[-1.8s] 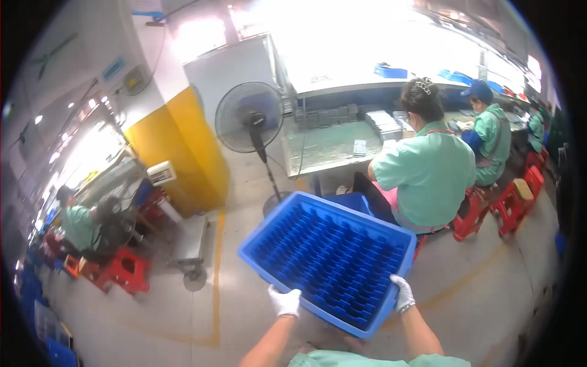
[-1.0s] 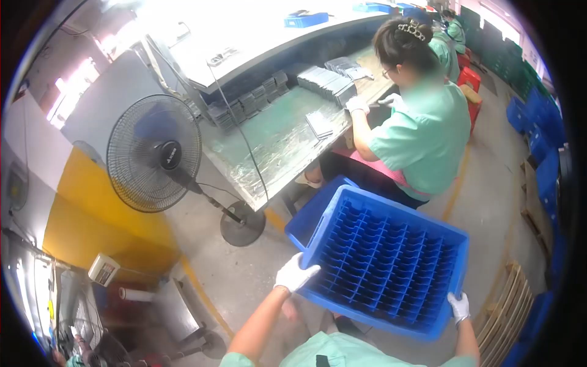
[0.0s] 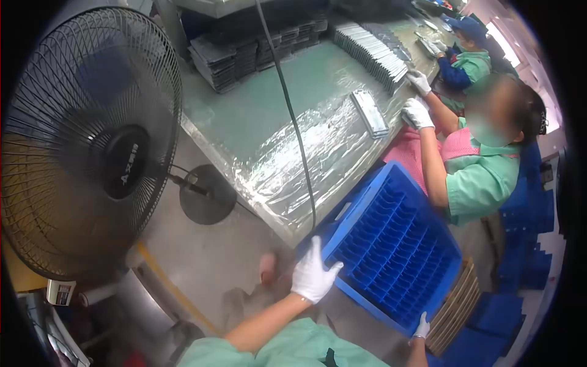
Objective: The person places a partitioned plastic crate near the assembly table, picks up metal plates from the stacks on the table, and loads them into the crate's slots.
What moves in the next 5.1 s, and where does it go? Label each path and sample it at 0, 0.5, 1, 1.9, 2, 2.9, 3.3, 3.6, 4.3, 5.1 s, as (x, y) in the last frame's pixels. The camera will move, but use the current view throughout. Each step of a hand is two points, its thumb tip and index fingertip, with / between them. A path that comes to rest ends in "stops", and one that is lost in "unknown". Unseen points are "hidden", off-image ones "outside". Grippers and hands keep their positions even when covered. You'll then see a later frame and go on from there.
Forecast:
blue partitioned plastic crate: (393, 252) (392, 253) (391, 254) (405, 240) stops
stack of silver metal plates: (215, 64) (215, 64) (215, 64) (215, 64) (215, 64) (213, 59) (211, 59) (199, 72) (214, 54) (252, 104)
stack of silver metal plates: hidden hidden hidden hidden hidden (244, 50) (244, 50) (239, 47) (243, 47) (281, 72)
left hand: (337, 264)/(314, 237) (333, 268)/(311, 247) (329, 232)/(314, 232) (316, 186)/(307, 175) (307, 143)/(299, 133) (199, 46)/(210, 60) (191, 48)/(201, 57) (173, 71)/(183, 75) (204, 47)/(212, 45) (255, 108)/(249, 104)
right hand: (426, 311)/(423, 314) (421, 313)/(418, 317) (423, 313)/(419, 318) (447, 312)/(452, 315) (451, 285)/(457, 284) (268, 71)/(268, 66) (257, 71)/(258, 70) (252, 62)/(262, 56) (233, 45)/(248, 45) (290, 93)/(299, 90)

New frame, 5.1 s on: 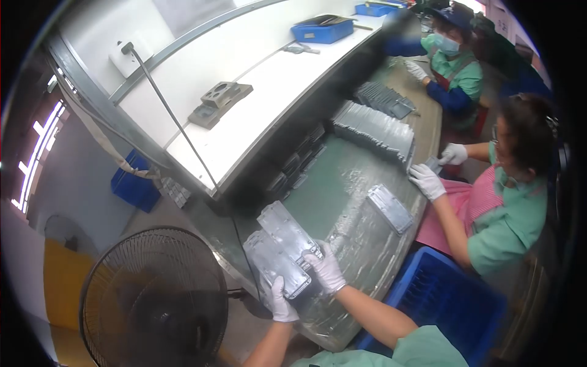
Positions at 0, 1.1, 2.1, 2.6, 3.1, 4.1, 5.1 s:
stack of silver metal plates: (275, 266) (310, 247) (304, 239) (309, 242) (307, 248) (310, 238) (308, 240)
stack of silver metal plates: (290, 235) (346, 249) (345, 249) (344, 250) (344, 250) (339, 249) (346, 248)
left hand: (277, 277)/(273, 266) (250, 249)/(270, 242) (305, 277)/(278, 259) (308, 269)/(271, 250) (311, 291)/(266, 255) (312, 278)/(285, 232) (313, 278)/(271, 246)
right hand: (302, 255)/(311, 241) (380, 225)/(372, 213) (358, 224)/(351, 214) (359, 224)/(355, 214) (355, 222)/(353, 214) (355, 221)/(352, 218) (364, 224)/(358, 223)

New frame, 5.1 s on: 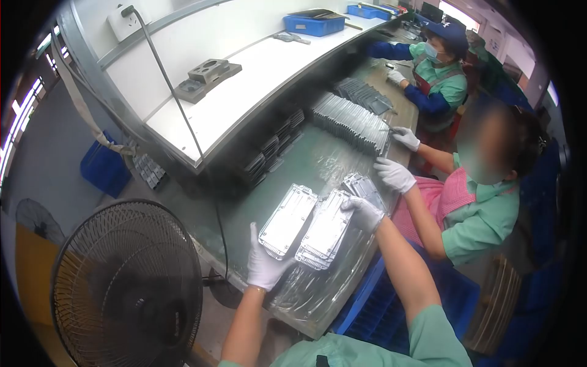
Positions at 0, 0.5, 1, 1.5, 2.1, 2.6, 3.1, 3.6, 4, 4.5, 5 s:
stack of silver metal plates: (326, 229) (326, 230) (322, 228) (328, 264) (339, 275) (348, 287) (329, 275) (335, 276) (334, 276) (326, 276) (338, 281)
silver metal plate: hidden hidden hidden hidden hidden (371, 311) (368, 307) (413, 256) (409, 263) stops
small bunch of silver metal plates: hidden hidden hidden hidden hidden hidden hidden hidden hidden (379, 284) (428, 261)
left hand: (293, 258)/(251, 225) (283, 259)/(242, 233) (296, 260)/(294, 253) (289, 258)/(305, 258) (323, 275)/(332, 260) (325, 279)/(340, 269) (307, 266)/(320, 259) (314, 270)/(321, 265) (313, 270)/(320, 265) (318, 273)/(322, 268) (324, 275)/(328, 268)
right hand: (343, 206)/(337, 206) (345, 208)/(335, 203) (335, 203)/(331, 198) (342, 229)/(334, 215) (349, 280)/(378, 252) (375, 289)/(376, 281) (364, 286)/(366, 282) (422, 256)/(422, 251) (384, 271)/(393, 260) (379, 276)/(387, 268) (432, 266)/(438, 255)

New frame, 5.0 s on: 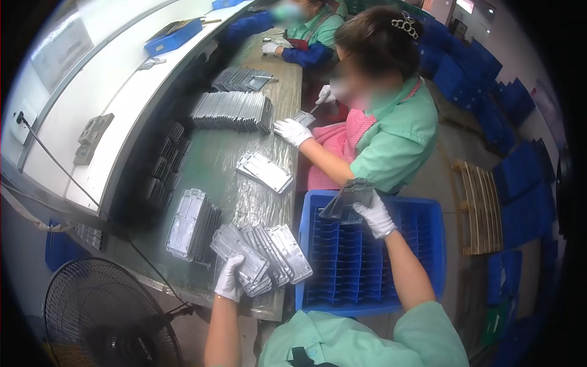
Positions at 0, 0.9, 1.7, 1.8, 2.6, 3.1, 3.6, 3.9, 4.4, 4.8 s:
small bunch of silver metal plates: (347, 202) (318, 207) (340, 212) (338, 214) (333, 214) (338, 215) (331, 223) (330, 221) (327, 217) (327, 217)
silver metal plate: hidden hidden hidden hidden hidden hidden hidden hidden (346, 222) (336, 235)
right hand: (353, 204)/(355, 191) (327, 208)/(314, 194) (347, 215)/(346, 201) (342, 217)/(340, 204) (341, 222)/(332, 201) (344, 221)/(333, 201) (338, 228)/(335, 217) (304, 243)/(313, 219) (349, 225)/(350, 216) (340, 240)/(343, 233)

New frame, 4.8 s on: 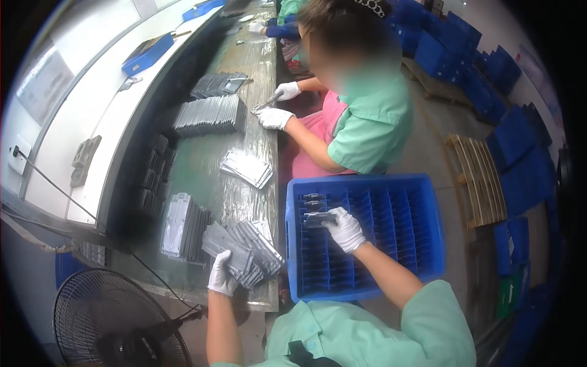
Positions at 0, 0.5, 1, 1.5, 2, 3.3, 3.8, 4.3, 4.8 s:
stack of silver metal plates: (243, 251) (241, 252) (251, 251) (256, 254) (256, 254) (255, 256) stops
silver metal plate: hidden hidden (291, 244) (318, 225) (315, 220) hidden hidden hidden hidden
silver metal plate: hidden hidden hidden hidden hidden (325, 224) (327, 230) (309, 248) hidden
left hand: (228, 252)/(233, 245) (228, 253)/(234, 244) (229, 256)/(236, 241) (235, 257)/(243, 242) (235, 258)/(242, 242) (239, 258)/(248, 245) stops
right hand: (325, 224)/(327, 217) (263, 232)/(274, 227) (285, 228)/(297, 236) (314, 232)/(319, 225) (312, 225)/(313, 213) (332, 213)/(332, 204) (338, 226)/(339, 218) (307, 252)/(314, 227) (293, 234)/(297, 221)

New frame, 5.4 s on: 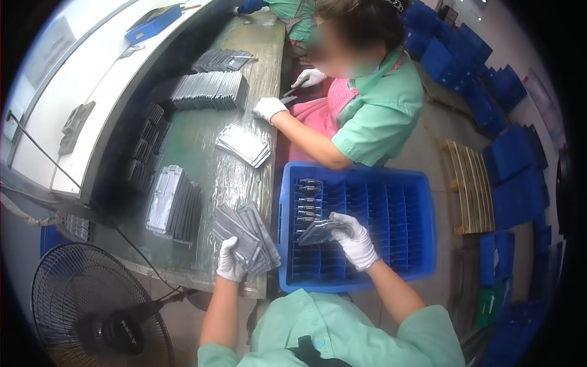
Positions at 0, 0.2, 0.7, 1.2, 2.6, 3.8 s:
stack of silver metal plates: (246, 239) (245, 239) (244, 238) (251, 238) (247, 229) (263, 225)
silver metal plate: (320, 231) (318, 236) (316, 245) hidden hidden hidden
left hand: (235, 240)/(244, 223) (235, 239)/(243, 223) (235, 240)/(244, 225) (240, 235)/(252, 222) (228, 221)/(238, 214) (259, 222)/(266, 207)
right hand: (334, 232)/(333, 214) (330, 236)/(330, 219) (336, 243)/(335, 234) (283, 235)/(291, 217) (311, 254)/(316, 245) (305, 237)/(305, 225)

